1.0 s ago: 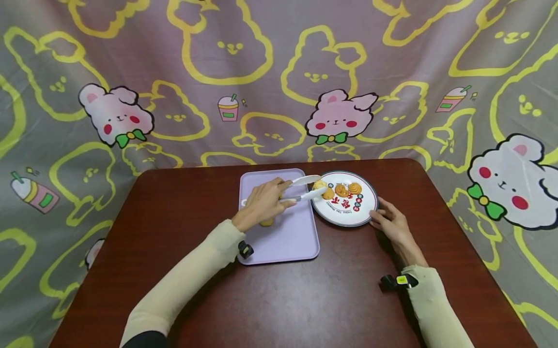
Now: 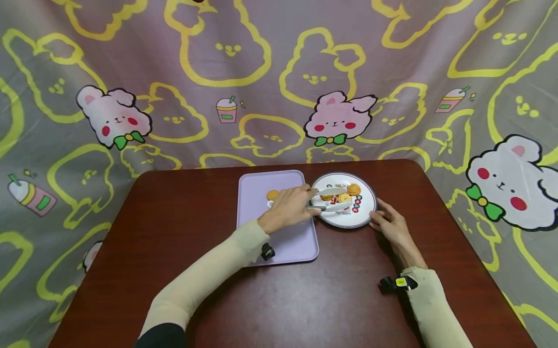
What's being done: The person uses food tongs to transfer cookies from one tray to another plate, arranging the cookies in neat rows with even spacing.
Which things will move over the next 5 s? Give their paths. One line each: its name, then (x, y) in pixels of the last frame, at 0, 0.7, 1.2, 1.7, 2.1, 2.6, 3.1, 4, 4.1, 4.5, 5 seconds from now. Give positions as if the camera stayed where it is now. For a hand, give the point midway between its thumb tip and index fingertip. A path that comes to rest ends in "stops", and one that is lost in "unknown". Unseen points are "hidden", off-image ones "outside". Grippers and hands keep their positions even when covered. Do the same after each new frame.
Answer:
white-tipped food tongs: (317, 203) (328, 204) (331, 204) (334, 203) (335, 202) (333, 204) (324, 202) (268, 196) (262, 199) (250, 203) (245, 207)
pale yellow flower-shaped cookie: (344, 198) (356, 203) (360, 204) (363, 202) (363, 201) (359, 204) stops
left hand: (320, 202) (332, 206) (337, 206) (340, 204) (339, 207) (339, 205) (328, 202) (274, 195) (268, 196) (256, 203) (252, 208)

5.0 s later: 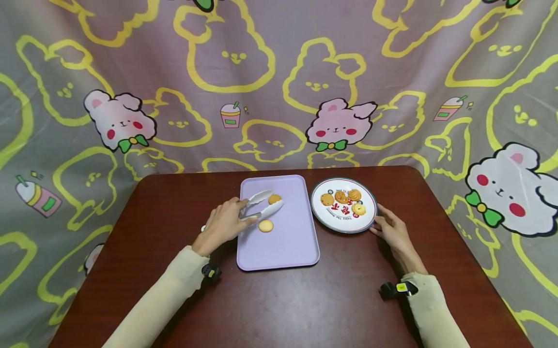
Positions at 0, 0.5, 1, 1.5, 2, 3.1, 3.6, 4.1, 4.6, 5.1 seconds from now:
white-tipped food tongs: (247, 211) (247, 212) (247, 212) (251, 208) (264, 204) (302, 210) (311, 212) (316, 213) stops
golden brown cookie: (275, 200) (274, 199) (274, 199) (279, 195) (294, 194) (331, 203) (339, 208) (343, 210) stops
left hand: (254, 211) (253, 212) (252, 210) (256, 207) (271, 205) (307, 210) (316, 212) (321, 215) stops

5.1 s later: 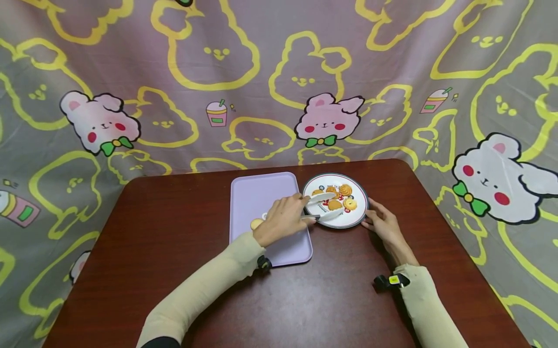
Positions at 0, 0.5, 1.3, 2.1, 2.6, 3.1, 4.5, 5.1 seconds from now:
white-tipped food tongs: (309, 209) (301, 207) (262, 210) (233, 227) (224, 235) (222, 238) (236, 231) (251, 221)
pale round cookie: (257, 224) (257, 224) (257, 224) (257, 224) (257, 224) (256, 224) (270, 217) (285, 210)
left hand: (313, 210) (304, 207) (268, 211) (242, 227) (232, 235) (229, 237) (244, 230) (258, 221)

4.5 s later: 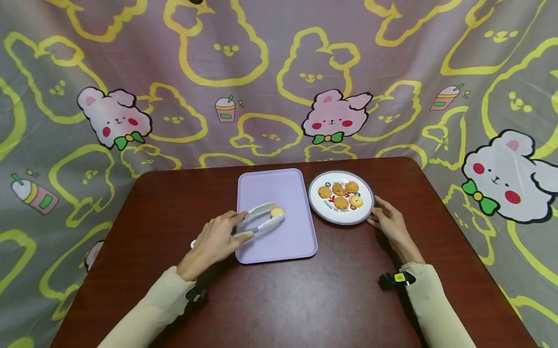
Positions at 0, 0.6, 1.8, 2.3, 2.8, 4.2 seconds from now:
white-tipped food tongs: (242, 225) (257, 216) (293, 207) (297, 204) (298, 204) (279, 200)
pale round cookie: (276, 213) (291, 206) (322, 204) stops
left hand: (250, 224) (265, 216) (299, 210) (300, 213) (302, 211) (285, 202)

